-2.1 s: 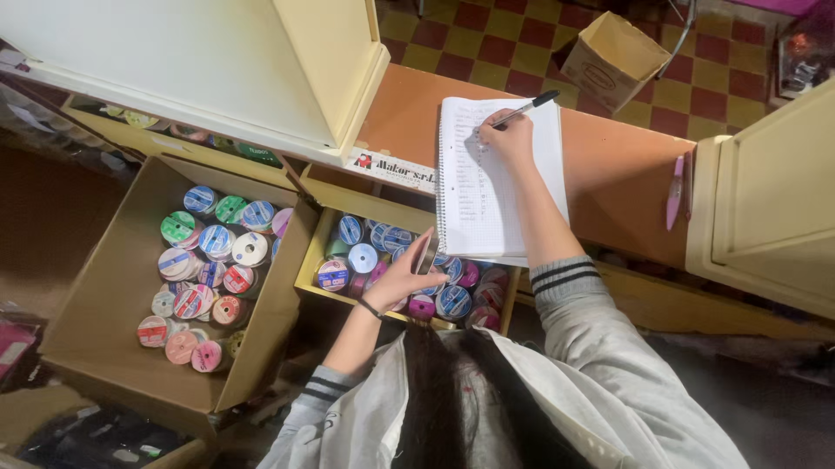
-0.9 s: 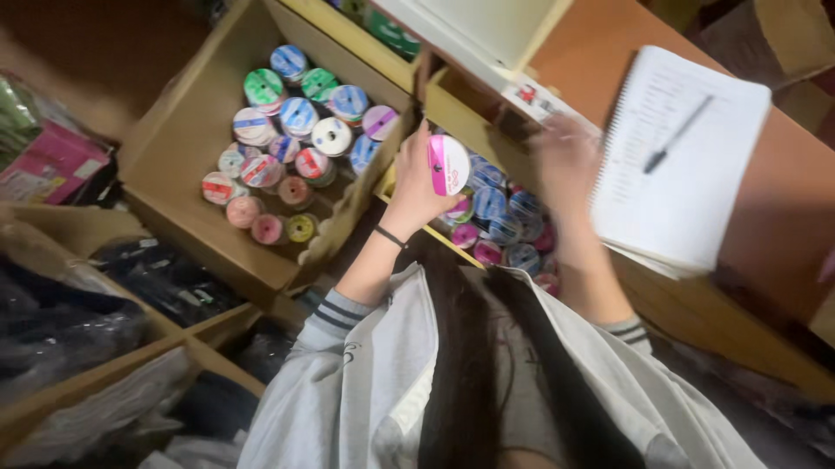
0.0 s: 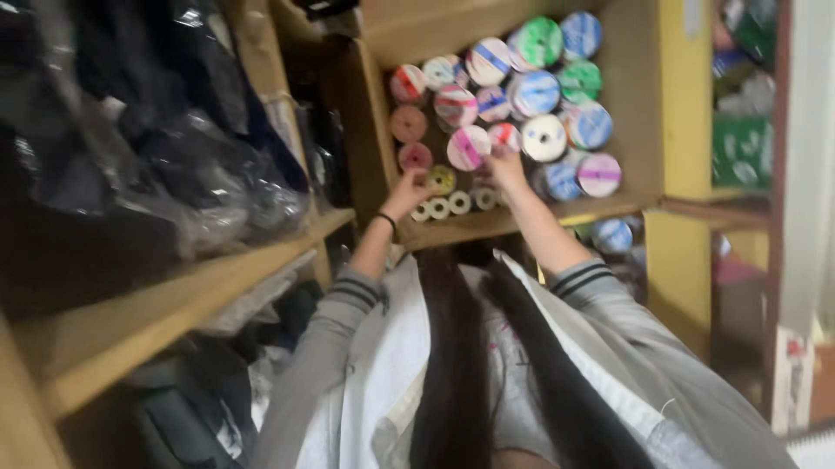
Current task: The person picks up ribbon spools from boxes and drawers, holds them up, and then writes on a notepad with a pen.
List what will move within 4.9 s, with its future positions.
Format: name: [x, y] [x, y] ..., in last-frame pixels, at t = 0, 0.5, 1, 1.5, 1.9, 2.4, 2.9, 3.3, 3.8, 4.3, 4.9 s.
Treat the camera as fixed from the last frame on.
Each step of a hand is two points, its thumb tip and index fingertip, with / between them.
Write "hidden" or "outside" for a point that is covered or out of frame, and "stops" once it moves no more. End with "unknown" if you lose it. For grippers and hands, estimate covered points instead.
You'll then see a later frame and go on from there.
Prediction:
white ribbon spool with pink stripe label: [468, 147] [426, 136] [425, 100] stops
pale green ribbon spool with blue stripe label: [566, 214] [566, 214] [566, 214] [566, 214] [566, 214] [563, 224] [658, 318] [734, 413] [744, 423] [705, 400] [702, 422]
left hand: [437, 187]/[427, 168] [458, 203]/[454, 189] [455, 191]/[447, 181] [584, 192]/[579, 184] [592, 241]/[591, 222] [563, 238]/[578, 218] [663, 364]/[693, 293] [725, 463]/[816, 417] outside/[820, 447] [724, 445]/[750, 409] [729, 460]/[744, 427]
right hand: [481, 153]/[487, 148] [432, 141]/[442, 138] [450, 138]/[451, 138] [606, 233]/[599, 226] [615, 330]/[611, 325] [578, 371]/[573, 366] [644, 356]/[676, 330] [714, 453]/[770, 416] outside/[794, 447] outside outside

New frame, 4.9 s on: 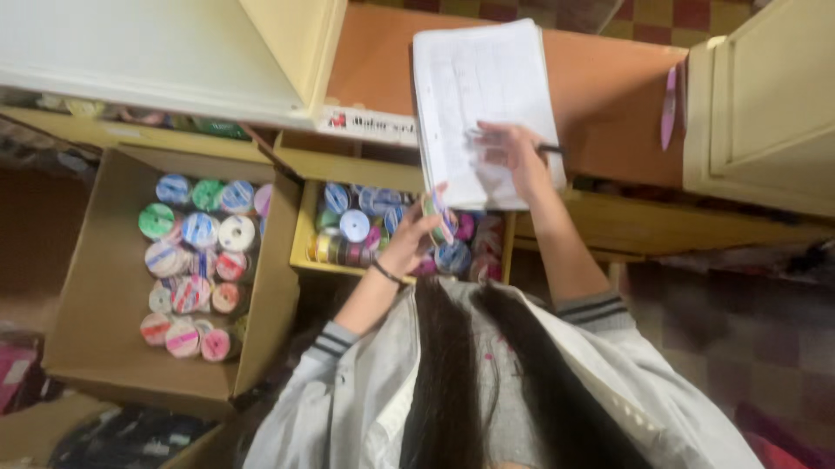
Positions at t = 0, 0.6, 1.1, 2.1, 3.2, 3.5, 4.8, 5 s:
black-capped ballpoint pen: [522, 145] [518, 139] [515, 139] [488, 109] stops
pale green ribbon spool with blue stripe label: [438, 218] [434, 213] [433, 214] [290, 250] [163, 322] [162, 331] [144, 328] [144, 328]
left hand: [440, 218]/[443, 188] [436, 213]/[439, 183] [436, 213]/[439, 182] [290, 245]/[294, 245] [201, 355]/[198, 354] [180, 362]/[179, 360] [170, 368]/[171, 364] [169, 366]/[168, 362]
right hand: [517, 131]/[490, 125] [479, 151]/[483, 147] [477, 153]/[479, 149] [327, 261]/[319, 239] [203, 311]/[200, 307] [187, 324]/[196, 319] [196, 316]/[190, 307] [202, 325]/[199, 316]

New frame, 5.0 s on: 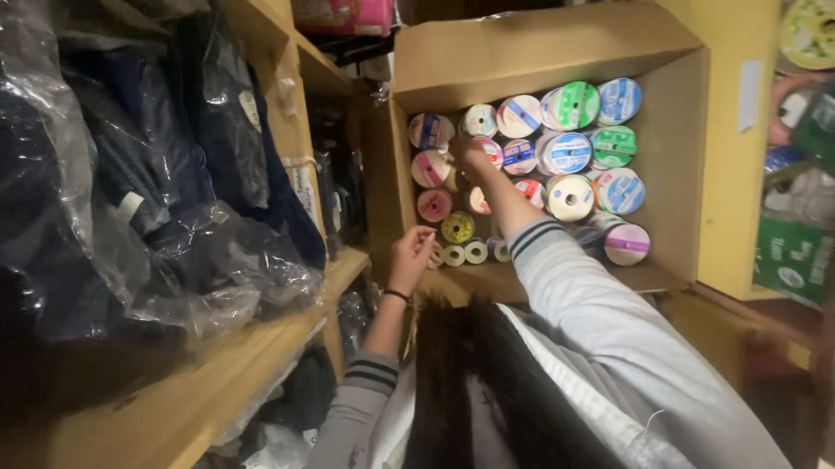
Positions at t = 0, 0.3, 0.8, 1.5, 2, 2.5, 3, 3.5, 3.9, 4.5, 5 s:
narrow lime ribbon spool with magenta sides: hidden hidden hidden hidden hidden [592, 385] [664, 429] [640, 407] outside outside [715, 445]
left hand: [433, 234]/[435, 228] [431, 230]/[434, 225] [494, 225]/[495, 218] [585, 336]/[586, 328] [571, 366]/[567, 333] [585, 378]/[590, 369] [651, 428]/[681, 405] [644, 415]/[665, 401] outside outside [699, 446]/[699, 433]
right hand: [443, 155]/[450, 145] [454, 176]/[450, 169] [515, 246]/[509, 236] [579, 422]/[580, 415] [550, 463]/[552, 456] [587, 433]/[592, 425] [651, 442]/[668, 441] outside outside outside outside

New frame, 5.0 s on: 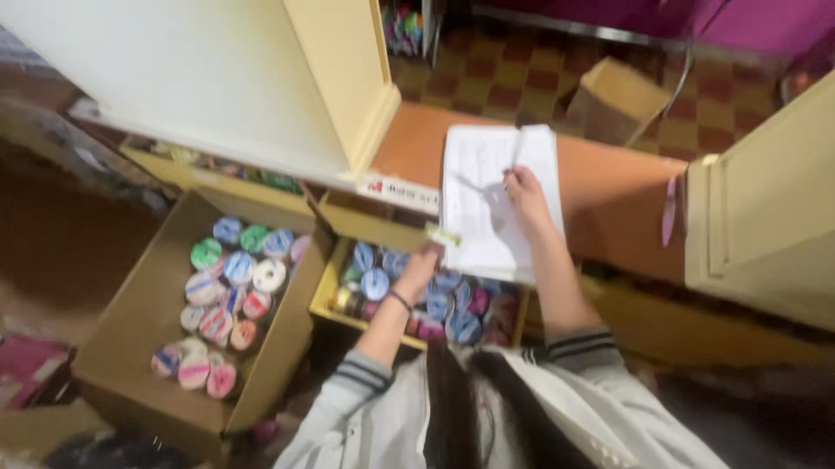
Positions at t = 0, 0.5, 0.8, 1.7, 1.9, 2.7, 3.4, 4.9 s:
black-capped ballpoint pen: [514, 159] [523, 165] [521, 165] [518, 164] [517, 164] [483, 183] stops
narrow lime ribbon spool with magenta sides: [444, 237] [449, 238] [450, 236] [453, 232] [454, 232] [353, 233] [192, 317] [183, 294]
left hand: [437, 248]/[440, 245] [446, 245]/[449, 242] [448, 242]/[450, 240] [452, 239]/[452, 239] [451, 239]/[451, 238] [366, 244]/[349, 227] [221, 339]/[205, 342] [174, 372]/[172, 371]
right hand: [508, 174]/[504, 171] [492, 180]/[493, 177] [490, 179]/[491, 177] [488, 176]/[488, 176] [487, 176]/[488, 175] [399, 215]/[398, 192] [222, 312]/[227, 303] [218, 310]/[226, 312]

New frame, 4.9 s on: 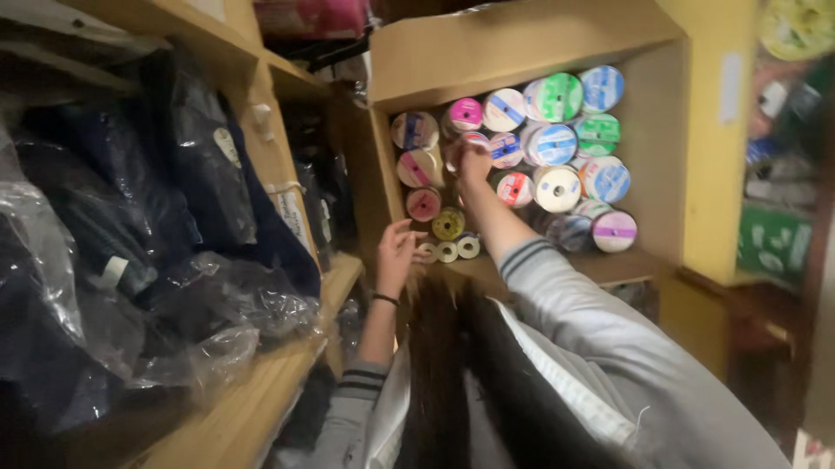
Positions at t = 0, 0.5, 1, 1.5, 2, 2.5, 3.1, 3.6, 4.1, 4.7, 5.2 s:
wide lime ribbon spool with magenta sides: hidden hidden [588, 324] [588, 324] [600, 330] [614, 338] outside outside outside outside outside
left hand: [412, 235]/[409, 221] [441, 224]/[442, 216] [564, 315]/[565, 307] [593, 347]/[592, 332] [590, 367]/[606, 331] [618, 356]/[620, 335] outside outside outside outside outside
right hand: [466, 139]/[467, 146] [479, 222]/[482, 226] [578, 346]/[576, 344] [574, 429]/[577, 423] [553, 436]/[550, 430] [639, 428]/[639, 420] outside outside outside outside outside

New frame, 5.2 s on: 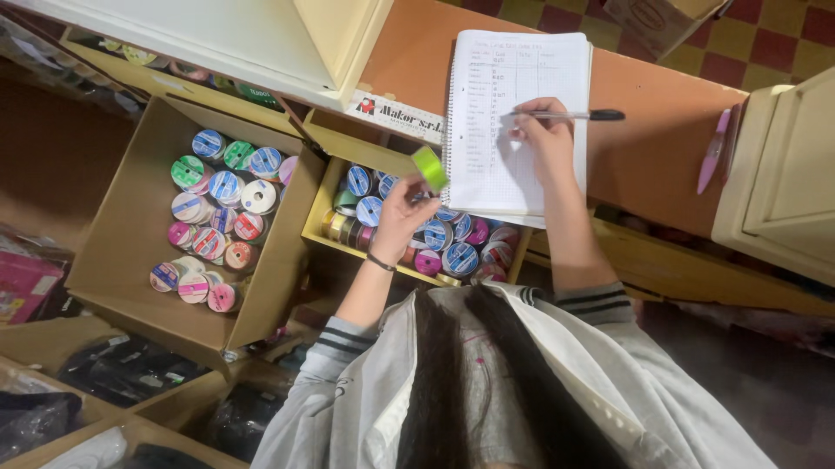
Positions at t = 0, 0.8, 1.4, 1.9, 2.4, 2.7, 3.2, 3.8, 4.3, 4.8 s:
black-capped ballpoint pen: [568, 115] [545, 97] [514, 94] [477, 104] stops
wide lime ribbon spool with magenta sides: [429, 168] [432, 180] [411, 167] [316, 185] [199, 235] [212, 235] [237, 276] [241, 290] [205, 279] [205, 279]
left hand: [439, 205]/[428, 176] [438, 217]/[428, 183] [422, 211]/[405, 176] [343, 222]/[324, 194] [221, 265]/[203, 244] [173, 289]/[167, 280] [179, 314]/[178, 313] [174, 313]/[166, 311] [190, 281]/[188, 279] [279, 234]/[277, 230]
right hand: [521, 117]/[525, 110] [507, 110]/[507, 107] [525, 112]/[532, 105] [329, 216]/[332, 175] [218, 235]/[225, 233] [221, 236]/[237, 231] [249, 273]/[249, 270] [246, 275]/[255, 272] [240, 229]/[238, 233] [348, 253]/[346, 255]

